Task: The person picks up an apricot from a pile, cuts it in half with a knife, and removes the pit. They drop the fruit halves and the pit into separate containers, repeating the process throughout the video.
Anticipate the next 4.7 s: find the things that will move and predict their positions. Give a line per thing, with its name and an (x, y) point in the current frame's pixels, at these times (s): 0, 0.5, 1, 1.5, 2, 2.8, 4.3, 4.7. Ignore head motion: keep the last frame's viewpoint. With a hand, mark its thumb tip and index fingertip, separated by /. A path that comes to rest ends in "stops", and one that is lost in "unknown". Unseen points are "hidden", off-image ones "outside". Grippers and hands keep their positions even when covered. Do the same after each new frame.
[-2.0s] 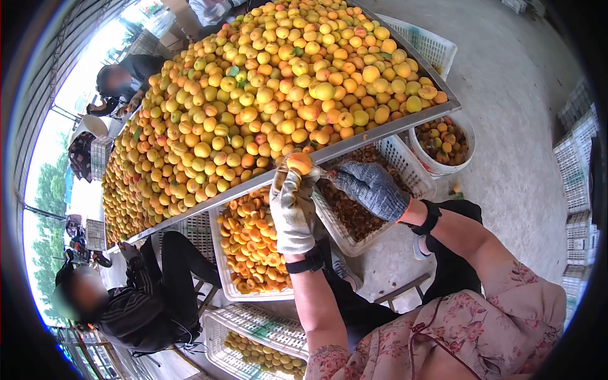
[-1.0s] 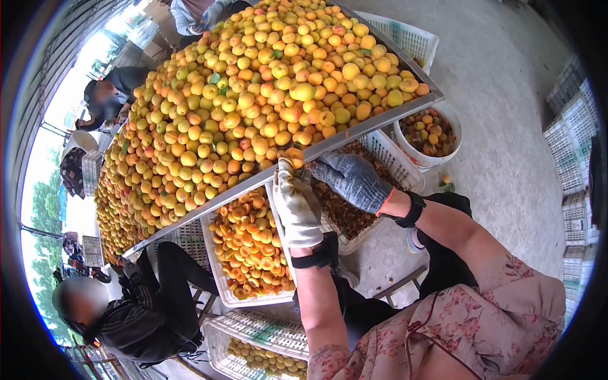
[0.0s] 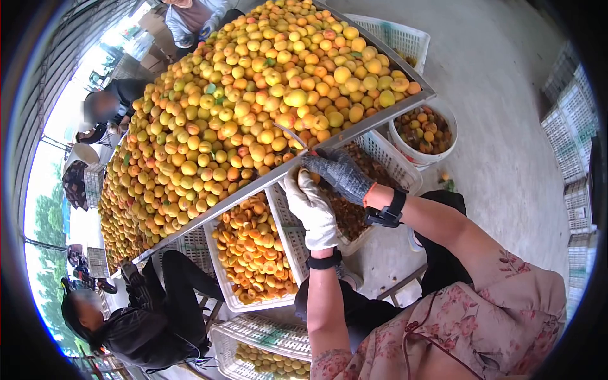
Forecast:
curved knife with red handle: (304, 147) (321, 115) (325, 114) (334, 114) (290, 163) (335, 102) (287, 194) (294, 193)
orange apricot: (311, 174) (298, 183) (318, 186) (324, 189) (303, 199) hidden hidden hidden
apricot half: hidden (315, 148) (310, 147) (320, 136) (309, 190) hidden hidden hidden
orange apricot: hidden hidden hidden hidden hidden (282, 116) (269, 189) (275, 187)
left hand: (301, 174)/(300, 166) (276, 181)/(301, 171) (302, 184)/(316, 177) (310, 180)/(320, 179) (296, 191)/(295, 183) (290, 126)/(280, 110) (266, 194)/(266, 182) (265, 193)/(268, 181)
right hand: (304, 159)/(301, 164) (317, 134)/(312, 140) (314, 131)/(310, 128) (330, 118)/(324, 134) (292, 179)/(292, 176) (343, 110)/(340, 115) (294, 199)/(293, 197) (301, 197)/(306, 196)

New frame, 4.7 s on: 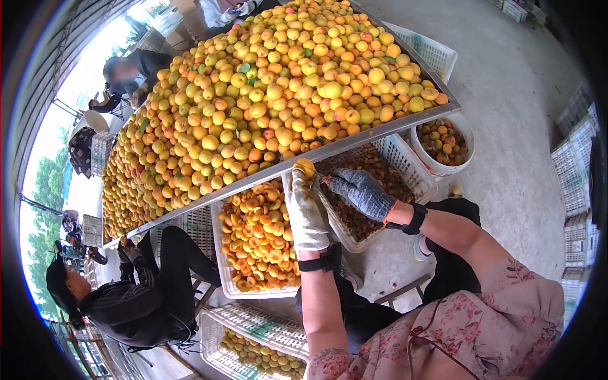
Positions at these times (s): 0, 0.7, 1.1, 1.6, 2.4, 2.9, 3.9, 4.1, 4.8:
curved knife with red handle: (323, 179) (323, 175) (323, 163) (322, 150) (310, 145) (319, 120) (337, 118) (340, 108) (348, 117)
orange apricot: (304, 170) (306, 168) (272, 174) (267, 190) (257, 218) (302, 200) (319, 195) (321, 187) (330, 175)
apricot half: hidden hidden hidden hidden (314, 178) (307, 156) (329, 140) (327, 140) (348, 147)
left hand: (294, 174)/(298, 164) (295, 169)/(305, 163) (263, 180)/(276, 168) (315, 178)/(311, 173) (236, 213)/(263, 206) (279, 196)/(303, 190) (299, 182)/(314, 179) (306, 177)/(319, 173) (343, 167)/(335, 157)
right hand: (331, 182)/(333, 183) (329, 180)/(330, 175) (332, 186)/(329, 182) (322, 159)/(320, 160) (312, 159)/(309, 174) (308, 144)/(306, 142) (334, 119)/(327, 145) (335, 117)/(325, 136) (347, 126)/(340, 134)

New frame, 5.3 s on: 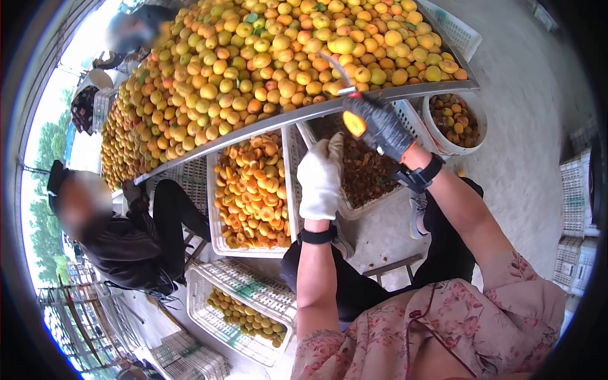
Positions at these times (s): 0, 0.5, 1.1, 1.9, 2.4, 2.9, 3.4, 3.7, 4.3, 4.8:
curved knife with red handle: (348, 87) (320, 117) (344, 88) (322, 110) (321, 133) (307, 128) (311, 126) (317, 123) (332, 86) (356, 59)
orange apricot: (309, 143) (292, 155) hidden hidden hidden hidden hidden hidden hidden hidden
orange apricot: hidden hidden (192, 140) (269, 102) (287, 117) (286, 115) (292, 114) (301, 109) (334, 115) (353, 89)
left hand: (340, 143)/(333, 146) (290, 155)/(289, 149) (202, 136)/(197, 134) (269, 114)/(257, 90) (283, 126)/(280, 109) (281, 119)/(286, 109) (285, 117)/(293, 111) (293, 116)/(301, 109) (334, 124)/(323, 103) (317, 125)/(316, 104)
right hand: (347, 102)/(340, 104) (327, 127)/(320, 129) (345, 99)/(343, 103) (337, 116)/(331, 113) (333, 142)/(331, 134) (317, 135)/(314, 134) (318, 130)/(318, 135) (324, 127)/(326, 132) (340, 99)/(336, 107) (363, 75)/(347, 87)

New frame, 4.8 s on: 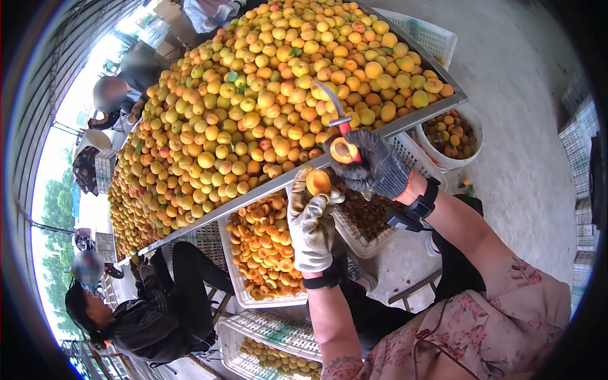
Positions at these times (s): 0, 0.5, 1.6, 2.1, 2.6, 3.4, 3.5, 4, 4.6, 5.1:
curved knife with red handle: (341, 118) (322, 146) (370, 105) (356, 102) (347, 118) (312, 186) (310, 187) (308, 185) (313, 186) (317, 177)
orange apricot: (345, 150) (330, 178) (352, 186) hidden hidden hidden hidden hidden hidden hidden
yellow-orange apricot: hidden hidden hidden hidden (278, 143) (283, 177) (284, 178) (287, 178) (295, 180) (299, 172)
left hand: (317, 195)/(312, 171) (286, 200)/(279, 192) (348, 179)/(348, 177) (310, 193)/(303, 195) (284, 142)/(269, 138) (277, 185)/(280, 169) (278, 186)/(280, 169) (282, 186)/(285, 170) (286, 187)/(287, 171) (293, 177)/(297, 167)
right hand: (351, 133)/(338, 149) (335, 162)/(331, 168) (358, 116)/(356, 126) (350, 115)/(348, 128) (355, 119)/(349, 117) (323, 192)/(320, 180) (321, 194)/(319, 182) (316, 193)/(315, 183) (321, 190)/(321, 182) (324, 185)/(324, 178)

